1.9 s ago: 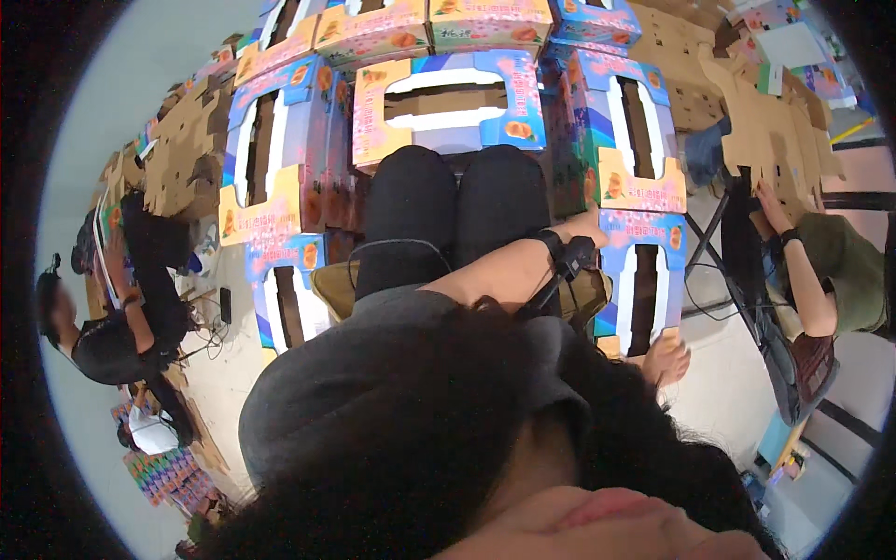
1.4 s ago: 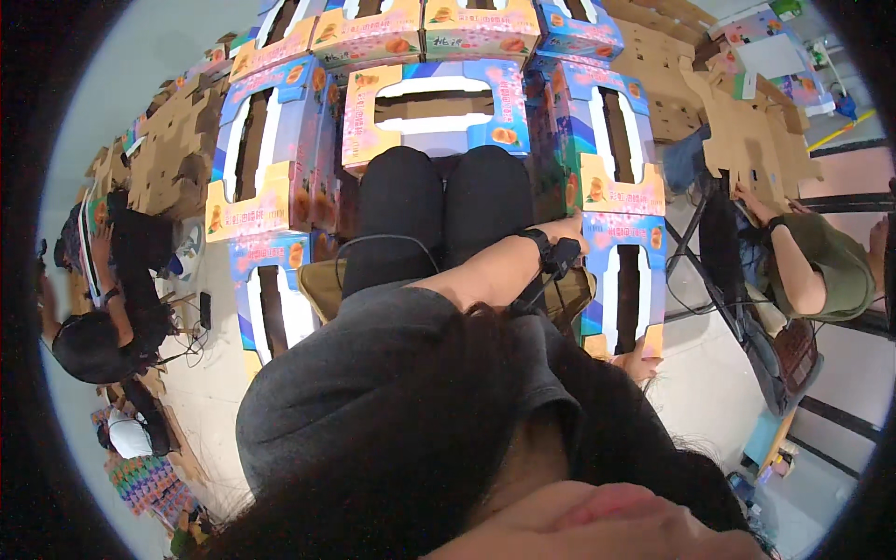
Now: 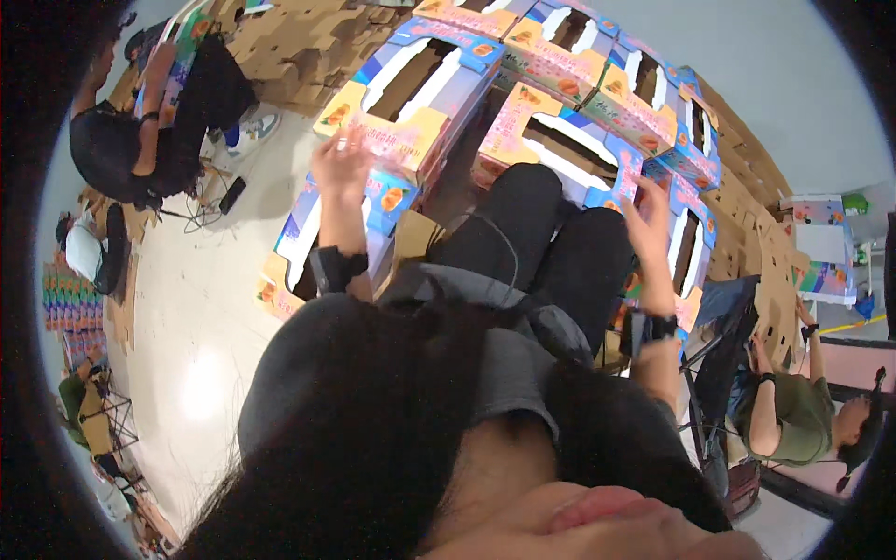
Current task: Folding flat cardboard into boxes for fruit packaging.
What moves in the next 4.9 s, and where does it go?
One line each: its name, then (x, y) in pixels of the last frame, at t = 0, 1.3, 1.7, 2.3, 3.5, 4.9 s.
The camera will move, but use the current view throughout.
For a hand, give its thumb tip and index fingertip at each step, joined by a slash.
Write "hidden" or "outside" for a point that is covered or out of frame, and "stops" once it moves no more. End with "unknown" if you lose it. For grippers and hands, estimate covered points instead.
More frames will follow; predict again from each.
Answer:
left hand: (334, 135)/(346, 124) (336, 129)/(326, 131) (336, 129)/(325, 139) (333, 125)/(327, 129) (440, 138)/(424, 98) (597, 159)/(594, 160)
right hand: (625, 199)/(636, 181) (417, 178)/(423, 177) (409, 196)/(424, 179) (407, 189)/(422, 171) (435, 168)/(459, 156) (592, 195)/(606, 183)

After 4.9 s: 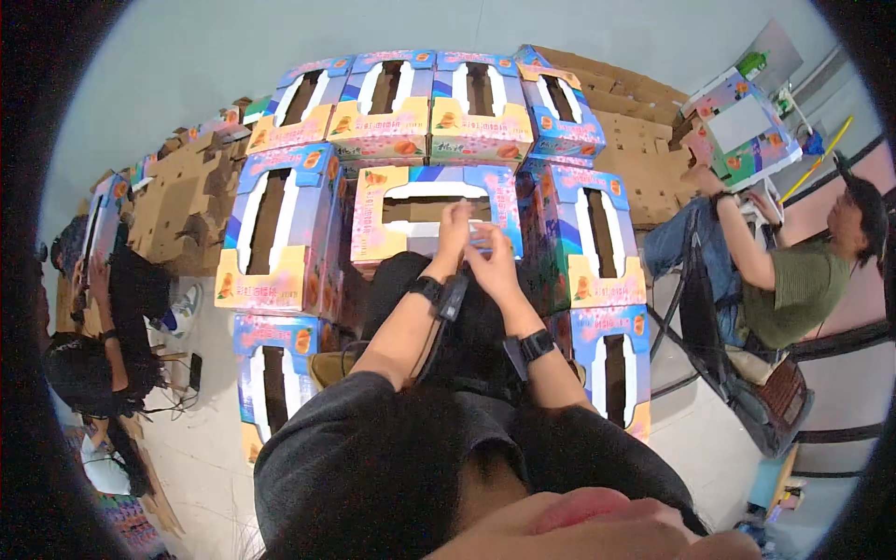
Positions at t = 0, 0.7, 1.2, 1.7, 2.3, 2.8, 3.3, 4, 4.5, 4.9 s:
colorful peach carton: (479, 102) (474, 96) (476, 100) (503, 95) (601, 192) (601, 214) (595, 225) stops
left hand: (464, 202)/(464, 202) (441, 186)/(453, 187) (446, 188)/(460, 188) (436, 175)/(431, 175) (519, 236)/(515, 218) (498, 223)/(504, 236) (503, 221)/(506, 235) stops
right hand: (468, 245)/(477, 225) (468, 157)/(469, 123) (490, 141)/(477, 116) (518, 146)/(506, 112) (629, 275)/(621, 249) (624, 288)/(618, 254) (616, 287)/(609, 260) (571, 266)/(598, 257) (565, 277)/(593, 245) (564, 280)/(590, 245)

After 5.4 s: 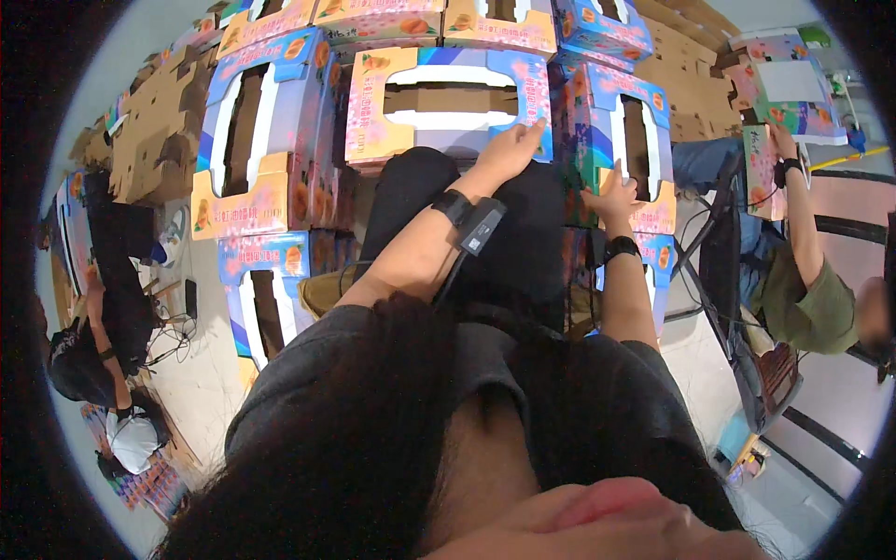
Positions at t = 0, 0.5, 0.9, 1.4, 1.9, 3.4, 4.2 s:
colorful peach carton: (255, 130) (255, 130) (255, 130) (255, 130) (255, 130) (250, 129) (228, 142)
colorful peach carton: (627, 144) (632, 162) stops
left hand: (539, 122)/(534, 146) (528, 120)/(531, 140) (516, 118)/(523, 139) (407, 124)/(411, 112) (218, 223)/(187, 256) (228, 193)/(249, 183) (213, 230)/(223, 210)
right hand: (587, 192)/(622, 160) (606, 255)/(652, 229) (596, 289)/(632, 275) (585, 290)/(605, 261) (614, 255)/(613, 245) unknown

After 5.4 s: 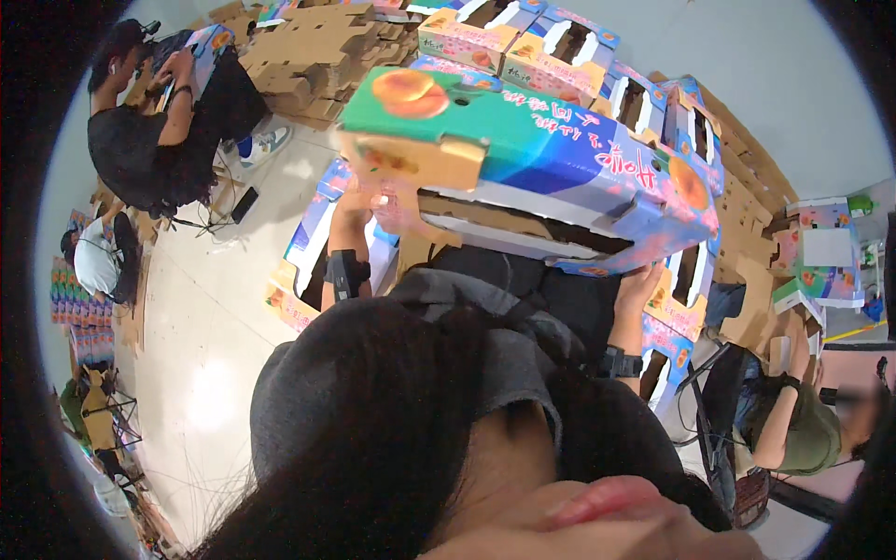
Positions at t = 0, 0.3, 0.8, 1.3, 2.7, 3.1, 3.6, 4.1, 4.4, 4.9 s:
colorful peach carton: (525, 171) (527, 184) (511, 203) (533, 222) (521, 221) (527, 207) (575, 190) (641, 134) (656, 162) (672, 198)
left hand: (377, 202)/(382, 150) (373, 192)/(366, 161) (321, 187)/(344, 89) (373, 241)/(362, 96) (364, 244)/(348, 145) (368, 229)/(355, 141) (426, 199)/(419, 133) (540, 157)/(553, 152) (575, 215)/(578, 198) (398, 142)/(400, 137)
right hand: (661, 259)/(641, 237) (698, 279)/(683, 239) (692, 291)/(686, 265) (664, 339)/(718, 239) (628, 315)/(645, 278) (629, 314)/(634, 283) (706, 300)/(709, 279) (682, 268)/(676, 228) (632, 265)/(637, 243) (643, 276)/(632, 253)

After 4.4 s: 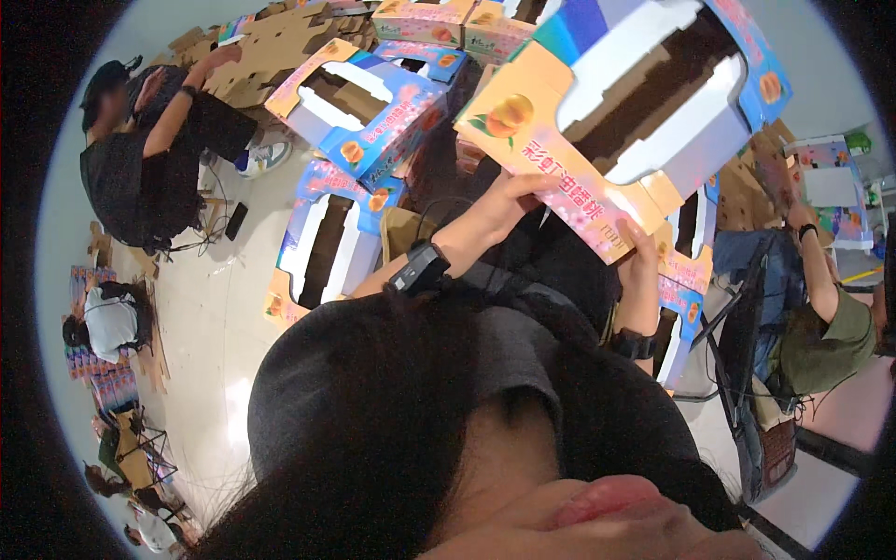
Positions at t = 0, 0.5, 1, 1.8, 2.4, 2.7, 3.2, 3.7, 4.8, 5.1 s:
colorful peach carton: (637, 112) (660, 147) (661, 148) (669, 135) (663, 69) (636, 52) (621, 48) stops
colorful peach carton: (357, 105) (357, 105) (353, 103) (357, 101) (367, 78) (372, 79) (372, 87) (368, 84) (412, 81) (547, 86)
left hand: (555, 178)/(558, 159) (365, 131)/(369, 126) (321, 126)/(331, 144) (338, 134)/(348, 142) (332, 136)/(351, 139) (328, 139)/(351, 144) (325, 140)/(344, 147) (325, 138)/(349, 147) (355, 128)/(384, 113) (451, 142)/(466, 126)
right hand: (626, 224)/(631, 199) (641, 233)/(628, 210) (638, 236)/(625, 212) (663, 221)/(653, 201) (700, 135)/(691, 129) (680, 101)/(671, 99) (663, 92)/(652, 91) (650, 118)/(664, 114) (606, 222)/(619, 194) (551, 244)/(559, 194)

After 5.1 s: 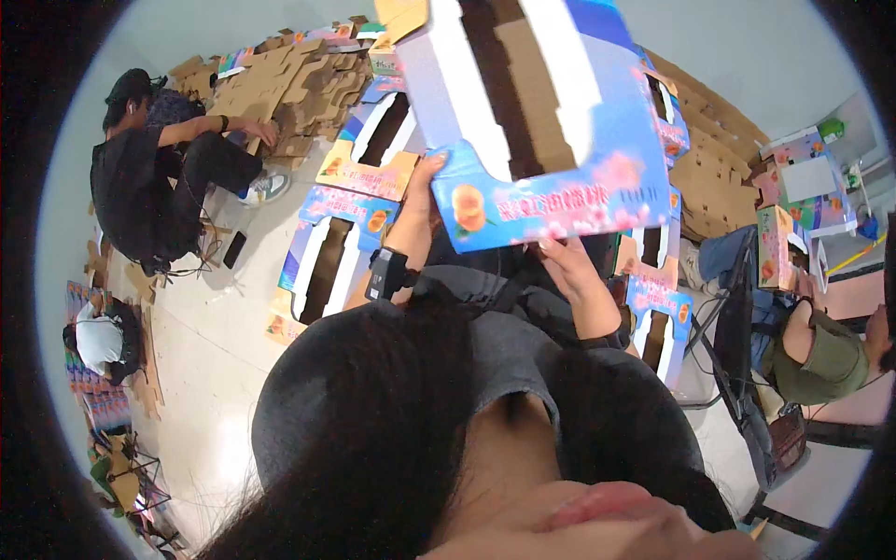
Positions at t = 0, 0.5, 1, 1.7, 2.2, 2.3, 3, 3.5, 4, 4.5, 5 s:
colorful peach carton: (525, 98) (607, 115) (660, 139) (621, 250) (586, 103) (548, 93) (556, 135) (629, 196) (682, 221) (674, 217) (667, 222)
left hand: (446, 156)/(458, 146) (525, 194)/(499, 121) (433, 128)/(454, 109) (514, 238)/(552, 128) (509, 148)/(471, 80) (478, 131)/(439, 84) (486, 123)/(494, 120) (597, 187)/(585, 181) (668, 238)/(657, 231) (655, 252)/(645, 231) (655, 244)/(656, 255)
right hand: (539, 244)/(544, 202) (589, 248)/(576, 227) (694, 273)/(693, 252) (690, 325)/(742, 257) (715, 228)/(749, 230) (674, 219)/(699, 214) (652, 234)/(656, 210) (688, 274)/(673, 265) (719, 284)/(707, 281) (711, 272)/(699, 269) (683, 274)/(681, 279)

